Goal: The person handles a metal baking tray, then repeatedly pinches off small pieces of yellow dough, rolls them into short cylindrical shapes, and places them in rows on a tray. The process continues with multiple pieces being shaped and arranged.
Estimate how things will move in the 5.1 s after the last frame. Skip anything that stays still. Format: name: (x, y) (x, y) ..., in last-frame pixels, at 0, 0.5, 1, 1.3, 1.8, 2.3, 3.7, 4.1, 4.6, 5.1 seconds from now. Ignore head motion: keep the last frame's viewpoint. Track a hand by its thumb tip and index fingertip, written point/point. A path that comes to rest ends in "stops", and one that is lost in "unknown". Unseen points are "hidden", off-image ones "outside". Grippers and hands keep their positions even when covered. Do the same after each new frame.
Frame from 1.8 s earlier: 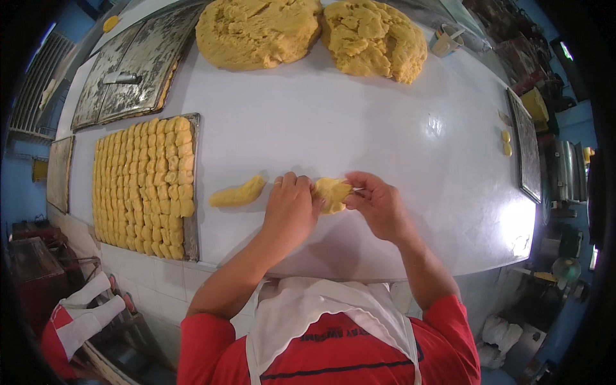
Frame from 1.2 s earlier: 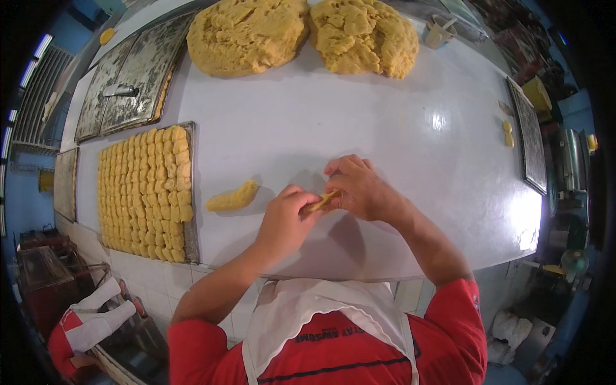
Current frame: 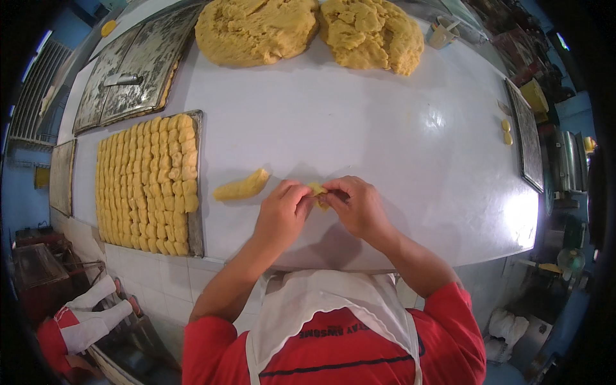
small yellow dough piece: (319, 194) (314, 190) (329, 189) (327, 195) (323, 212) (533, 151) (511, 155) stops
small yellow dough piece: (191, 204) (191, 204) (191, 204) (191, 204) hidden hidden (168, 223) (286, 229) (311, 205) (314, 199)
left hand: (311, 200)/(310, 190) (310, 196)/(307, 184) (327, 203)/(328, 196) (315, 202)/(319, 194) (293, 199)/(299, 189) (338, 216)/(343, 205) (187, 213)/(184, 209) (294, 220)/(296, 212) (329, 239)/(326, 215) (339, 239)/(334, 198)
right hand: (327, 198)/(327, 189) (323, 201)/(319, 184) (341, 197)/(337, 194) (341, 202)/(339, 193) (327, 213)/(325, 202) (519, 149)/(533, 148) (329, 190)/(325, 171) (303, 218)/(293, 204) (308, 179)/(309, 150) (318, 160)/(318, 134)

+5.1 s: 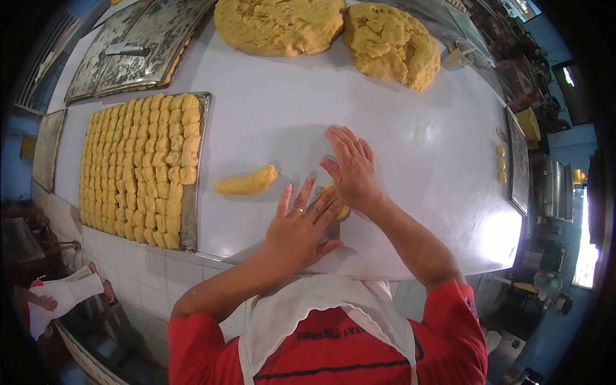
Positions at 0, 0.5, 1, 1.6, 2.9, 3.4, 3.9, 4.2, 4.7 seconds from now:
small yellow dough piece: (336, 203) (319, 215) (319, 215) (350, 204) (347, 216) (343, 214) (342, 209) (342, 216) (436, 215)
left hand: (338, 243)/(338, 201) (268, 187)/(262, 170) (270, 196)/(263, 188) (317, 202)/(313, 195) (322, 212)/(319, 206) (316, 208)/(318, 193) (327, 218)/(331, 211) (320, 212)/(323, 204) (303, 202)/(307, 195)
right hand: (326, 162)/(329, 136) (296, 169)/(296, 155) (272, 188)/(271, 181) (351, 204)/(347, 190) (339, 209)/(333, 200) (331, 210)/(325, 193) (344, 217)/(339, 215) (342, 220)/(337, 213) (369, 207)/(370, 190)

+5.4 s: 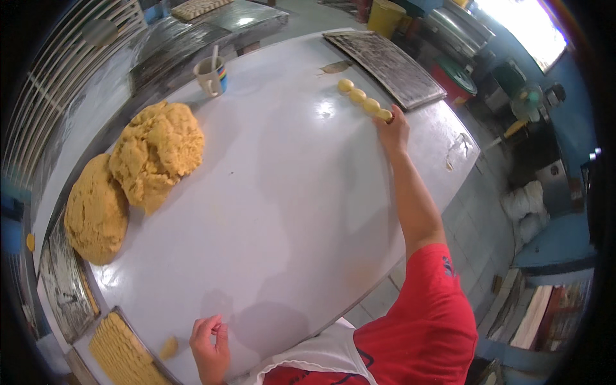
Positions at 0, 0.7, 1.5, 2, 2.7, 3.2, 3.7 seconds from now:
small yellow dough piece: (384, 116) (361, 147) stops
small yellow dough piece: hidden (145, 358) (195, 356) (206, 333) (204, 337) (198, 339) (198, 339)
left hand: (224, 326)/(220, 317) (153, 352)/(147, 350) (209, 341)/(210, 332) (242, 341)/(225, 330) (245, 339)/(216, 319) (203, 345)/(180, 334) (186, 349)/(172, 349)
right hand: (377, 118)/(395, 109) (272, 207)/(268, 188) (208, 339)/(203, 334) (209, 308)/(206, 296) (195, 300)/(183, 283) (191, 272)/(187, 264) (178, 351)/(173, 340)

